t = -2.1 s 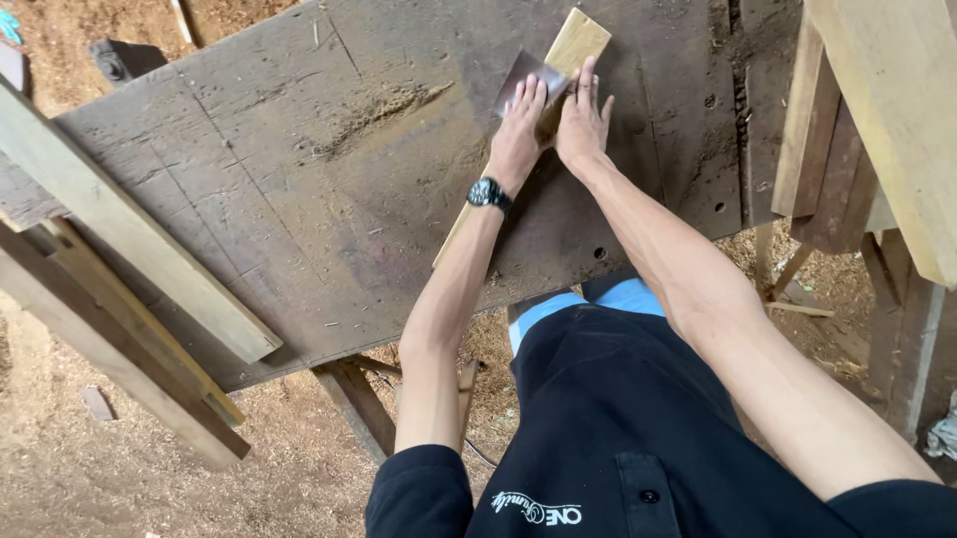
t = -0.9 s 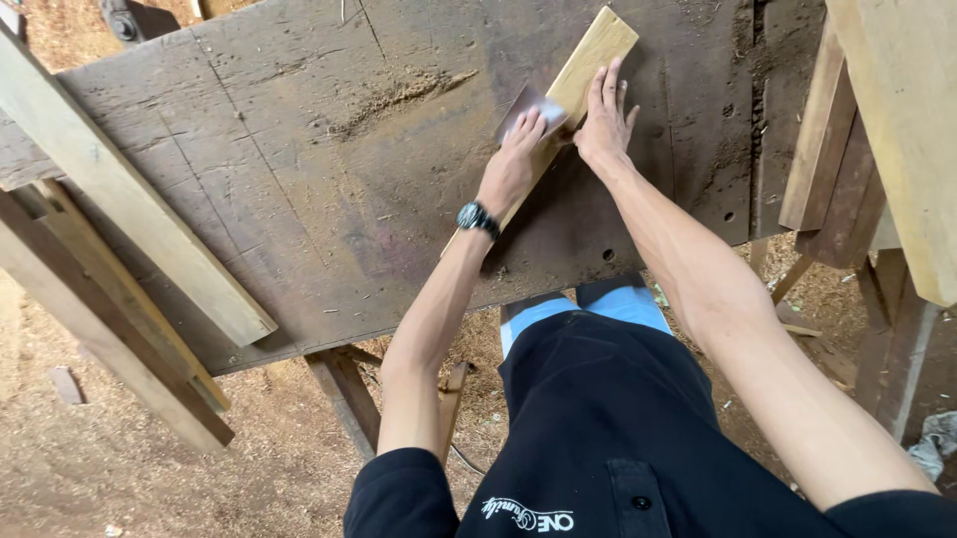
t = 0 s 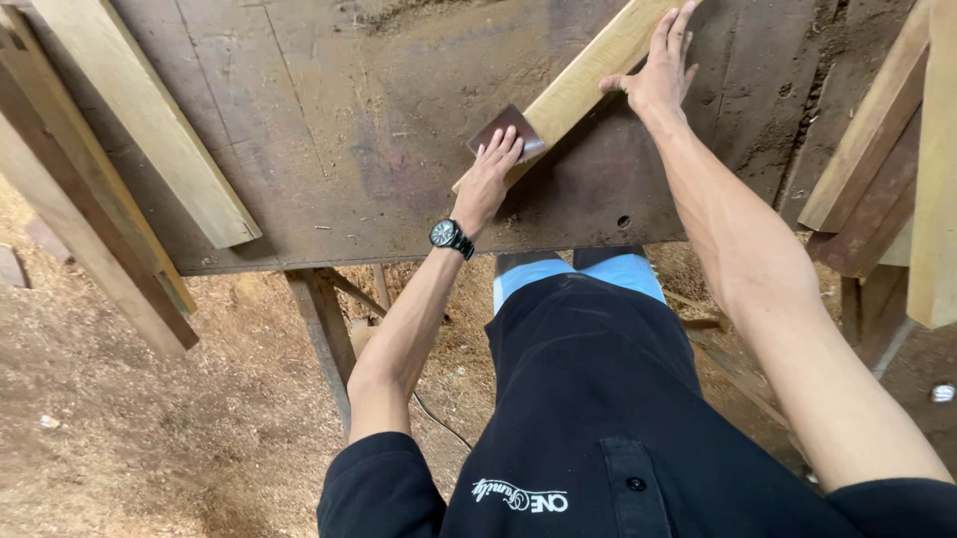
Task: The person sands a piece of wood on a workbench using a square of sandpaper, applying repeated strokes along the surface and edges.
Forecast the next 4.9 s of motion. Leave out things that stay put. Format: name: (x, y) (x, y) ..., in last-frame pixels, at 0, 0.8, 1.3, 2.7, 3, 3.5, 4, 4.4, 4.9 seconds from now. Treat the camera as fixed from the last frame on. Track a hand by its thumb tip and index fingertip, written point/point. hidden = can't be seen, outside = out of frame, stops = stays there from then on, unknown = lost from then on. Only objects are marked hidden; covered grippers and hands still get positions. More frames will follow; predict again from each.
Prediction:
dark brown sandpaper square: (507, 133) (512, 106) (472, 167) (467, 144) (461, 171) (460, 183) (472, 173) (471, 189) (641, 101)
short pale yellow wooden plank: (583, 84) (557, 98) (562, 96) (540, 113) (547, 121) (554, 116) (555, 114) (593, 90) (676, 213)
left hand: (494, 173)/(520, 137) (499, 144)/(522, 107) (467, 203)/(486, 169) (462, 179)/(473, 148) (450, 202)/(469, 170) (444, 218)/(468, 186) (453, 205)/(480, 176) (453, 226)/(477, 193) (629, 124)/(633, 101)
right hand: (600, 87)/(679, 6) (605, 76)/outside (608, 71)/outside (612, 60)/outside (610, 65)/outside (610, 70)/outside (609, 72)/outside (603, 84)/outside (699, 102)/(744, 64)

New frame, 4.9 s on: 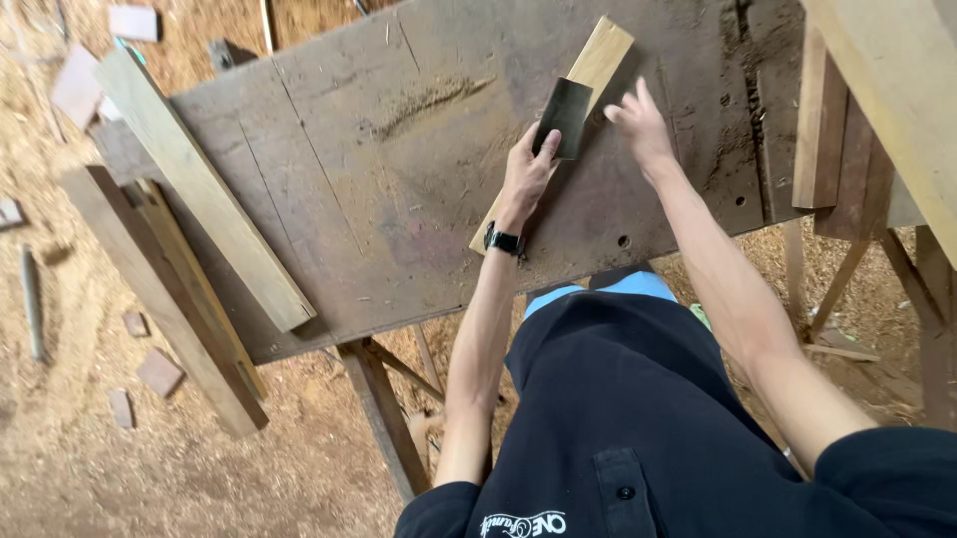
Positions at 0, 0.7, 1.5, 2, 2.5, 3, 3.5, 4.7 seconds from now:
dark brown sandpaper square: (562, 120) (583, 213) (579, 248) (595, 226) (614, 236) (582, 216) (578, 206) (576, 187)
left hand: (557, 137)/(557, 122) (573, 214)/(576, 179) (569, 244)/(590, 242) (572, 243)/(574, 198) (610, 232)/(613, 225) (581, 192)/(585, 177) (560, 190)/(569, 195) (553, 217)/(553, 156)
right hand: (608, 112)/(644, 82) (609, 217)/(606, 193) (595, 251)/(597, 236) (597, 235)/(601, 213) (623, 234)/(620, 224) (589, 222)/(566, 197) (590, 191)/(602, 163) (592, 189)/(610, 140)

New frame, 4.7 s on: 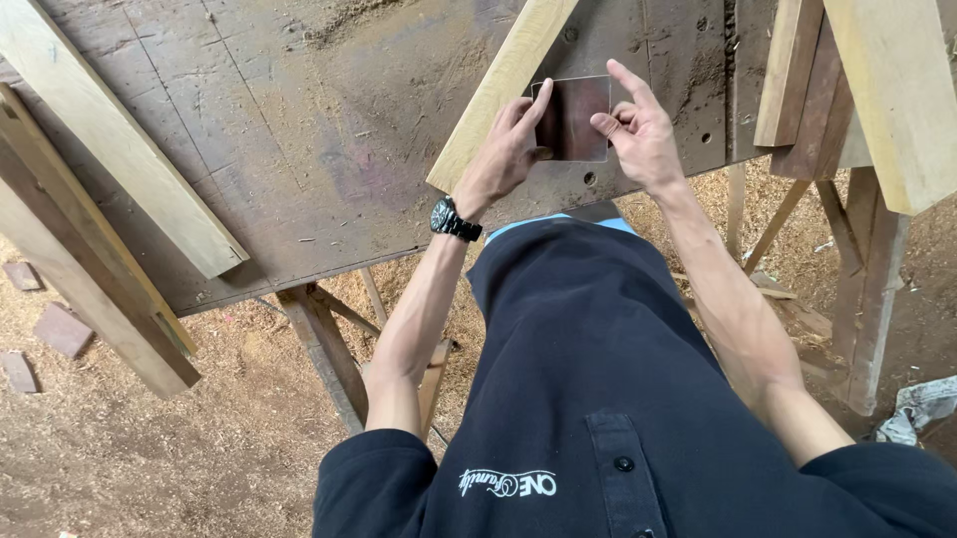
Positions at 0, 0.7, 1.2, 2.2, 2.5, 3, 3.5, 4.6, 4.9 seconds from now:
dark brown sandpaper square: (573, 120) (560, 132) (563, 138) (554, 132) (552, 147) (551, 142) (555, 133) (547, 150) (541, 167)
left hand: (547, 157)/(549, 83) (553, 165)/(547, 81) (536, 146)/(548, 119) (531, 144)/(535, 133) (528, 156)/(533, 151) (550, 158)/(546, 142) (547, 145)/(543, 107) (542, 157)/(538, 129) (543, 163)/(535, 139)
right hand: (590, 121)/(609, 65) (566, 187)/(572, 90) (576, 154)/(572, 119) (582, 120)/(571, 110) (570, 137)/(586, 106) (555, 183)/(561, 102) (558, 162)/(562, 99) (550, 170)/(549, 137) (553, 174)/(547, 149)

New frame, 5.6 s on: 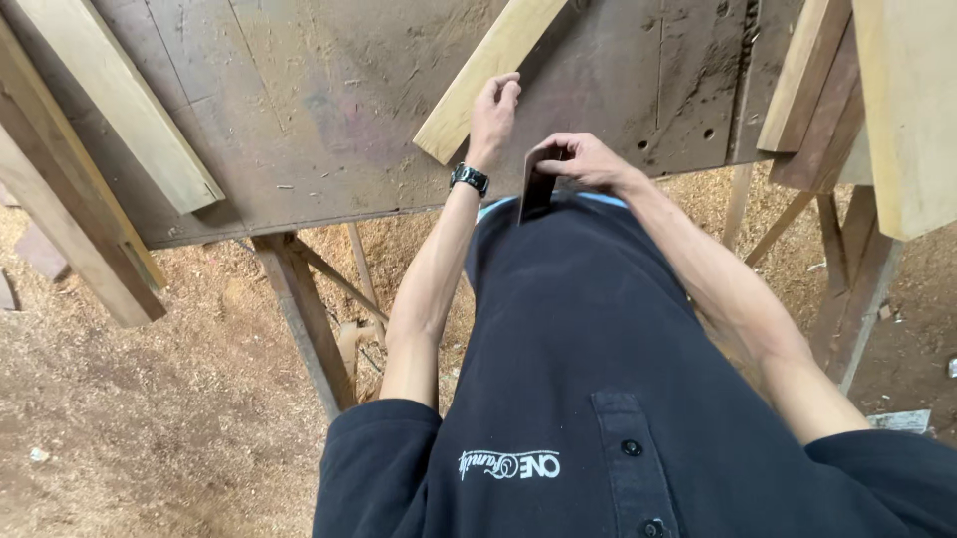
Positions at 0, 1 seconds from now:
dark brown sandpaper square: (537, 182) (546, 86)
short pale yellow wooden plank: (504, 43) (577, 13)
left hand: (512, 85)/(517, 78) (531, 145)/(495, 121)
right hand: (543, 165)/(533, 146) (574, 107)/(558, 93)

